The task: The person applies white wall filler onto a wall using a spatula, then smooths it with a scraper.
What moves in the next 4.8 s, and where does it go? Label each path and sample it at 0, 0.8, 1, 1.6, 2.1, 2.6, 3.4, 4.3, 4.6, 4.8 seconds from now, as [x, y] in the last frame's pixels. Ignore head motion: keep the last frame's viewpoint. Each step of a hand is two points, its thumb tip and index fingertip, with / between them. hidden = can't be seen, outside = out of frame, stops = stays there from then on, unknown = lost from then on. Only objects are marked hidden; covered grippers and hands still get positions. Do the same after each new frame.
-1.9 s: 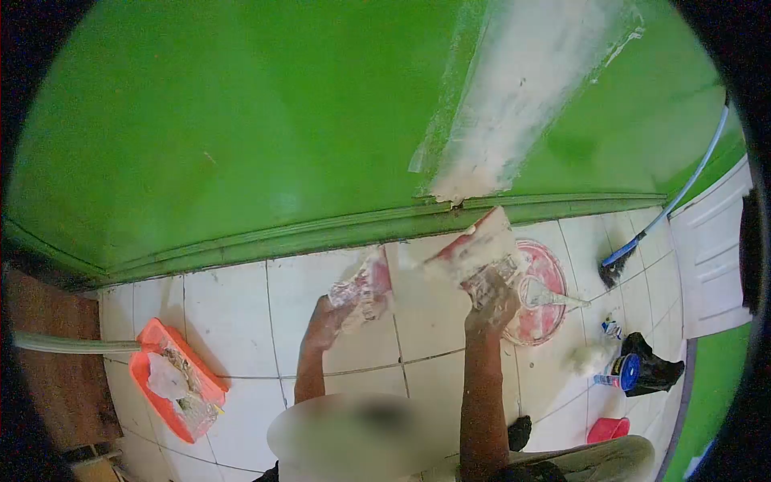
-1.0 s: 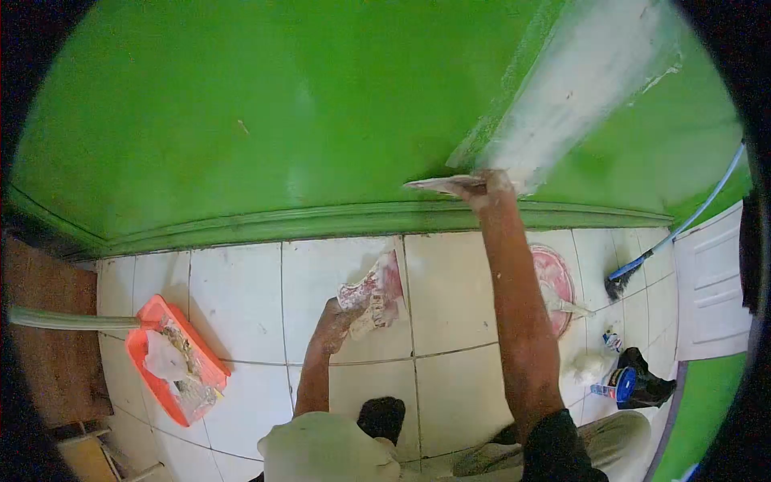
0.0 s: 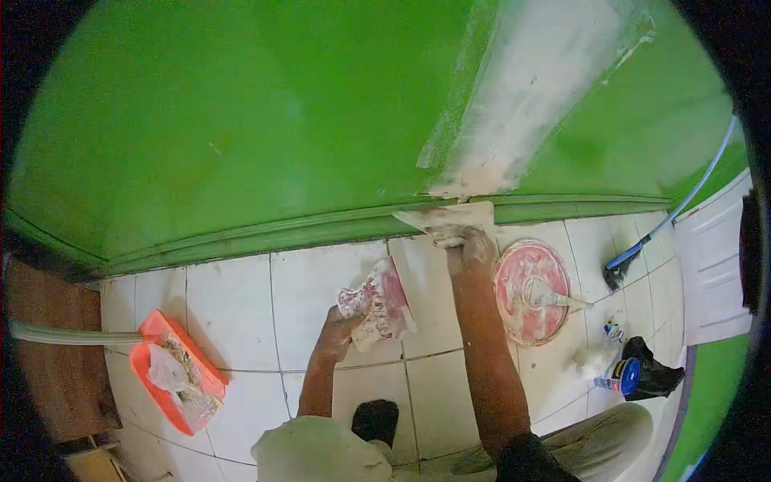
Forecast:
small red scraper caked with filler: [379, 302] [398, 276] [403, 273] [405, 282] [405, 287] [392, 279] [389, 279] [415, 294] [430, 294] [446, 284]
wide red plastic scraper: [451, 221] [464, 286] [457, 291] [533, 255] [479, 296] [520, 308] [470, 311] [581, 310] [562, 277] [547, 269]
left hand: [369, 315]/[370, 298] [387, 283]/[392, 264] [395, 287]/[398, 262] [391, 292]/[398, 271] [386, 299]/[395, 270] [381, 290]/[388, 274] [374, 291]/[380, 268] [406, 300]/[404, 285] [417, 301]/[413, 286] [438, 290]/[437, 278]
right hand: [465, 230]/[465, 223] [464, 302]/[465, 289] [474, 304]/[472, 292] [568, 278]/[561, 275] [491, 303]/[488, 288] [540, 314]/[538, 306] [474, 320]/[475, 315] [596, 288]/[596, 277] [573, 257]/[571, 235] [559, 252]/[561, 239]

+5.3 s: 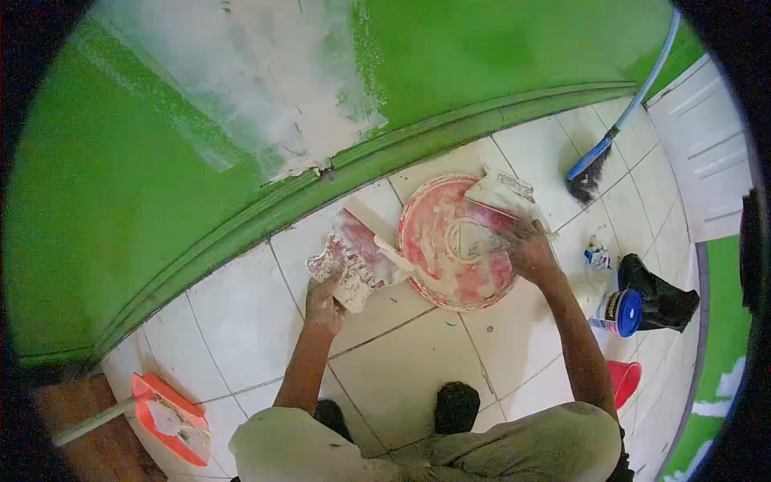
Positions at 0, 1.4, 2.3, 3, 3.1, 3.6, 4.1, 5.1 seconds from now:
small red scraper caked with filler: [355, 258] [344, 259] [249, 336] [212, 337] [216, 331] [225, 330] [182, 337] [275, 263]
narrow long-handled putty spatula: [487, 242] [457, 267] [307, 252] [259, 294] [271, 321] [258, 306] [300, 255] [357, 277]
left hand: [340, 269]/[347, 258] [310, 262]/[331, 245] [231, 347]/[245, 333] [196, 348]/[203, 320] [197, 338]/[209, 314] [203, 336]/[215, 311] [158, 351]/[168, 319] [261, 276]/[264, 256]
right hand: [512, 245]/[503, 229] [469, 280]/[467, 258] [304, 258]/[310, 229] [280, 313]/[273, 281] [274, 323]/[268, 305] [275, 310]/[261, 298] [324, 272]/[308, 252] [374, 273]/[363, 253]

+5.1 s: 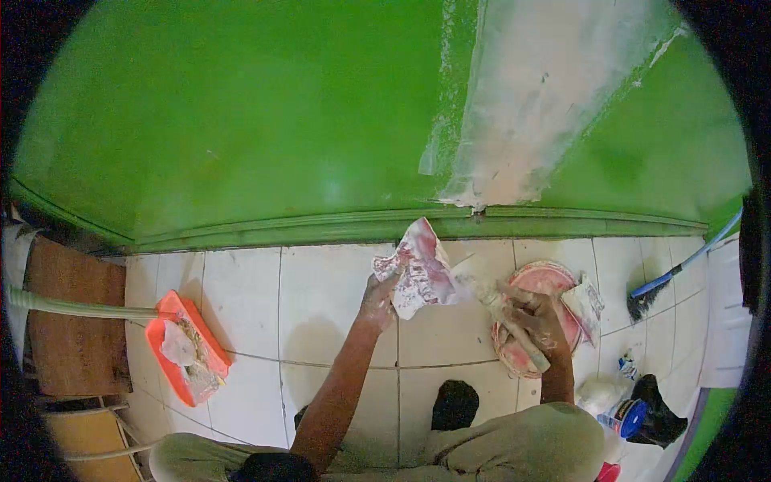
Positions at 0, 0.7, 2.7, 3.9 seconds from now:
small red scraper caked with filler: [417, 268] [412, 264] [371, 273] [336, 269]
narrow long-handled putty spatula: [499, 308] [493, 306] [474, 213] [451, 252]
left hand: [401, 272]/[407, 256] [401, 270]/[405, 262] [360, 282]/[364, 266] [316, 274]/[323, 260]
right hand: [510, 310]/[501, 292] [496, 315]/[490, 290] [480, 205]/[467, 199] [445, 259]/[459, 247]

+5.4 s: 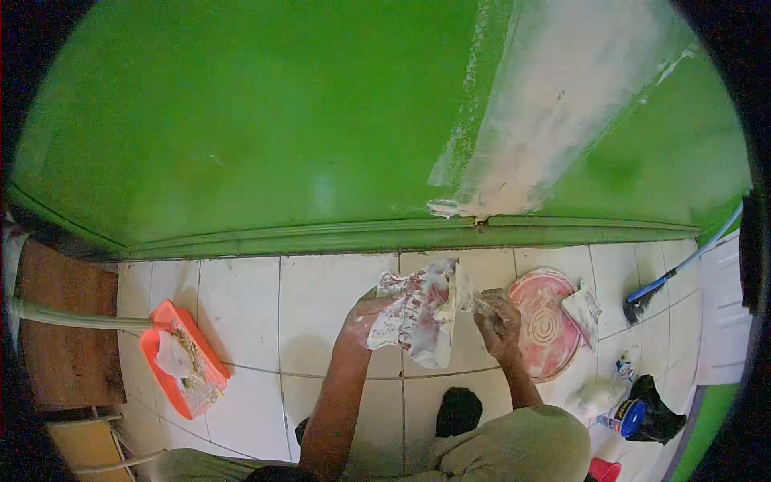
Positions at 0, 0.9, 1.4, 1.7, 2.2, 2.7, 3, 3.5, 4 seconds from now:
small red scraper caked with filler: [418, 310] [440, 276] [437, 273] [434, 271] [432, 277] [425, 275] [400, 280] [363, 283] [368, 286]
narrow long-handled putty spatula: [477, 302] [509, 328] [512, 341] [509, 342] [499, 324] [493, 324] [503, 267] [469, 233] [462, 220]
left hand: [388, 294]/[411, 280] [430, 283]/[431, 270] [424, 281]/[424, 261] [422, 279]/[426, 263] [425, 282]/[427, 270] [417, 281]/[420, 268] [382, 279]/[390, 264] [342, 283]/[350, 269] [348, 286]/[357, 270]
right hand: [483, 315]/[479, 299] [514, 325]/[505, 319] [513, 336]/[502, 332] [507, 329]/[496, 320] [497, 319]/[486, 307] [493, 322]/[486, 300] [496, 288]/[497, 272] [482, 253]/[466, 237] [482, 239]/[464, 225]

